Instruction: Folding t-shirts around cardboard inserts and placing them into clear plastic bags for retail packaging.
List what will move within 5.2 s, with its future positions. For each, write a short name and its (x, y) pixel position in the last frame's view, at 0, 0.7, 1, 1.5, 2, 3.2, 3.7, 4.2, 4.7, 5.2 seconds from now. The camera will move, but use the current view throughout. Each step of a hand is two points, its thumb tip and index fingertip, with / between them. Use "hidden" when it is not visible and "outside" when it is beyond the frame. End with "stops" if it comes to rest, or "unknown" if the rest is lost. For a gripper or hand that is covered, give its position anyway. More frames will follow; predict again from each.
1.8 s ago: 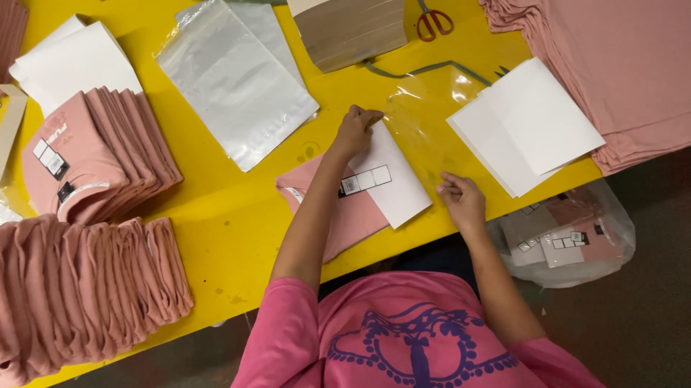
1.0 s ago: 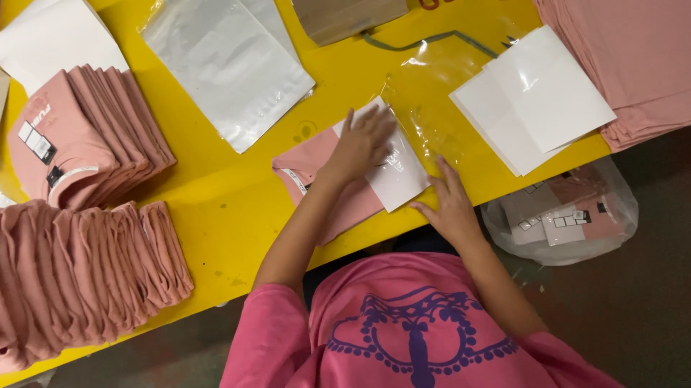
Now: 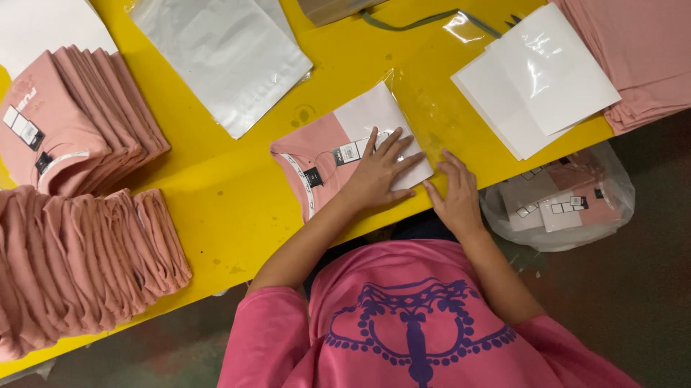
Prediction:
folded pink t-shirt with white paper wrap: (352, 154) (352, 153) (352, 155) (353, 156) (355, 156) (339, 188) (346, 192) (346, 165) (343, 160) (339, 161)
clear plastic bag: (460, 92) (438, 105) (433, 109) (423, 118) (417, 121) (321, 146) (333, 171) (336, 158) stops
left hand: (414, 193)/(425, 158) (393, 199)/(396, 164) (359, 140)/(350, 108) (345, 107)/(339, 104) (337, 111)/(332, 100) (303, 220)/(303, 226) (339, 272)/(337, 276) (355, 247)/(327, 241) (383, 215)/(393, 210) (384, 203)/(391, 191)
right hand: (424, 181)/(437, 166) (395, 198)/(396, 193) (381, 199)/(381, 194) (377, 199)/(375, 195) (372, 204)/(368, 199) (387, 171)/(390, 167) (418, 219)/(423, 216) (414, 216)/(409, 201) (406, 213)/(398, 201) (387, 216)/(384, 208)

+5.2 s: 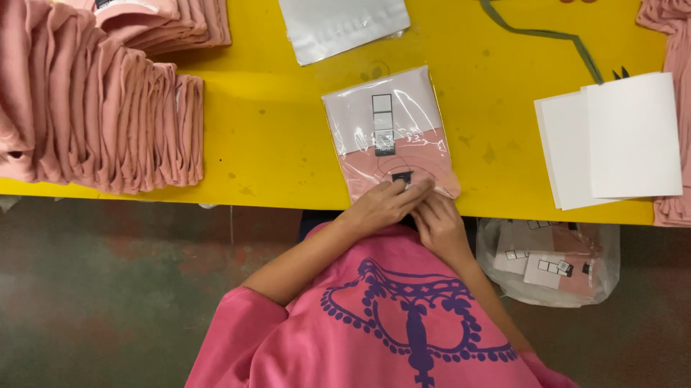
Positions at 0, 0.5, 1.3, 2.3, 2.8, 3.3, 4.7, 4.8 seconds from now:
folded pink t-shirt with white paper wrap: (391, 138) (392, 140) (395, 127) (401, 136) (400, 134) (400, 135) (406, 130) (407, 130)
clear plastic bag: (389, 128) (391, 134) (401, 142) (408, 150) (406, 146) (405, 147) (413, 144) (413, 144)
left hand: (418, 197)/(430, 189) (412, 211)/(431, 204) (461, 221)/(482, 206) (414, 159)/(417, 118) (453, 227)/(454, 224) (465, 228)/(465, 228) (410, 125)/(405, 94) (405, 128)/(404, 99)
right hand: (410, 209)/(410, 201) (418, 211)/(412, 202) (451, 188)/(452, 180) (433, 209)/(430, 193) (424, 197)/(426, 176) (413, 172)/(415, 148) (408, 152)/(413, 124) (408, 159)/(414, 127)

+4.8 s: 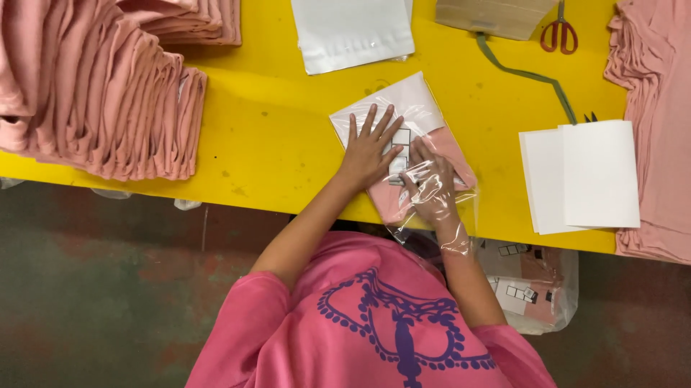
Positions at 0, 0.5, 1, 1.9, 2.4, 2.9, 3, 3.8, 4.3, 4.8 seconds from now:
left hand: (402, 145)/(403, 118) (399, 145)/(406, 118) (405, 153)/(416, 129) (402, 163)/(413, 129) (398, 150)/(414, 128) (407, 180)/(409, 157) (409, 177)/(408, 165) (403, 179)/(406, 149) (402, 176)/(409, 156) (428, 199)/(418, 175)
right hand: (402, 175)/(409, 146) (403, 184)/(421, 157) (416, 201)/(427, 191) (419, 180)/(415, 168) (413, 175)/(409, 167) (484, 204)/(486, 193) (483, 213)/(481, 203) (448, 240)/(441, 229) (471, 227)/(460, 204) (424, 203)/(429, 185)

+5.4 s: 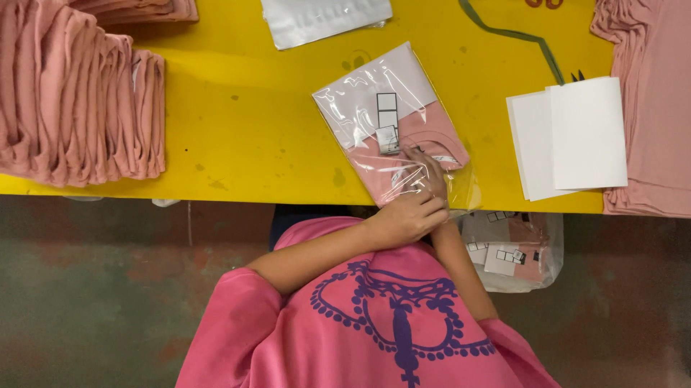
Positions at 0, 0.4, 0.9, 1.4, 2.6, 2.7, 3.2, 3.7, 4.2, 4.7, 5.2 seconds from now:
left hand: (444, 220)/(442, 218) (391, 160)/(392, 134) (386, 153)/(392, 140) (383, 156)/(393, 142) (377, 157)/(372, 120) (378, 158)/(371, 119) (377, 158)/(381, 139) (375, 157)/(383, 137) (374, 158)/(382, 136) (374, 158)/(369, 118) (373, 157)/(374, 120)
right hand: (395, 172)/(401, 154) (398, 153)/(405, 147) (393, 152)/(397, 140) (392, 147)/(409, 132) (397, 149)/(401, 140) (394, 151)/(397, 139) (383, 145)/(389, 132) (383, 142)/(388, 133) (384, 139)/(388, 136) (379, 140)/(382, 132) (383, 145)/(390, 142)

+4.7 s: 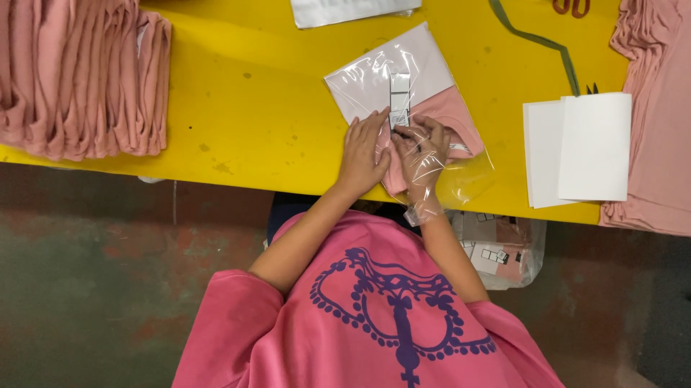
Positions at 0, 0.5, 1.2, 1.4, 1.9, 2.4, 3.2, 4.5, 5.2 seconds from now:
folded pink t-shirt with white paper wrap: (406, 108) (405, 110) (408, 107) (409, 111) (411, 113) (433, 55) (405, 59) (405, 69) (405, 70)
clear plastic bag: (413, 123) (413, 124) (417, 127) (417, 131) (418, 133) (429, 86) (402, 82) (403, 93) (403, 97)
left hand: (386, 152)/(387, 112) (386, 152)/(392, 114) (415, 181)/(427, 145) (411, 183)/(410, 131) (381, 177)/(370, 157) (478, 110)/(477, 76) (336, 184)/(327, 157) (339, 174)/(327, 141) (335, 179)/(326, 143)
right hand: (393, 135)/(398, 127) (396, 140)/(403, 137) (535, 247)/(545, 249) (488, 166)/(516, 142) (404, 157)/(417, 120) (460, 134)/(465, 103) (348, 183)/(349, 171) (382, 198)/(389, 187) (429, 229)/(430, 225)

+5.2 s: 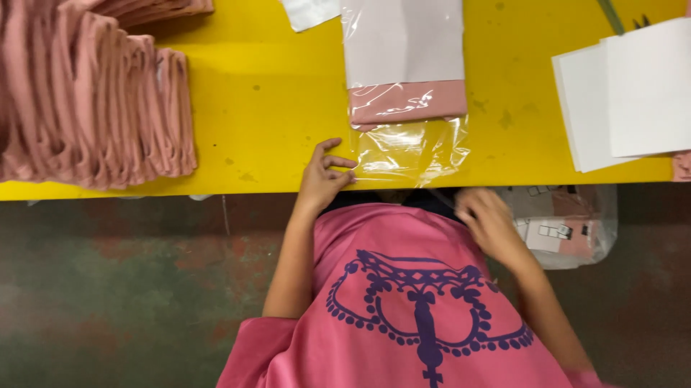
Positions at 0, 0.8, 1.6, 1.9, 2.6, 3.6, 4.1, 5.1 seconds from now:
folded pink t-shirt with white paper wrap: (405, 54) (407, 58) (398, 72) (400, 80) (406, 83) (407, 65) (414, 54) (427, 36)
clear plastic bag: (407, 82) (407, 88) (399, 102) (401, 109) (407, 86) (407, 66) (414, 55) (427, 38)
left hand: (352, 177)/(338, 143) (353, 154)/(380, 137) (351, 182)/(370, 165) (353, 189)/(373, 172) (353, 115)/(363, 126) (348, 98)/(355, 108) (353, 82)/(355, 90) (359, 62)/(358, 69)
right hand: (458, 214)/(459, 210) (512, 151)/(499, 128) (457, 174)/(434, 163) (452, 179)/(433, 166) (480, 108)/(457, 108) (481, 89)/(461, 100) (480, 81)/(468, 96) (485, 70)/(477, 85)

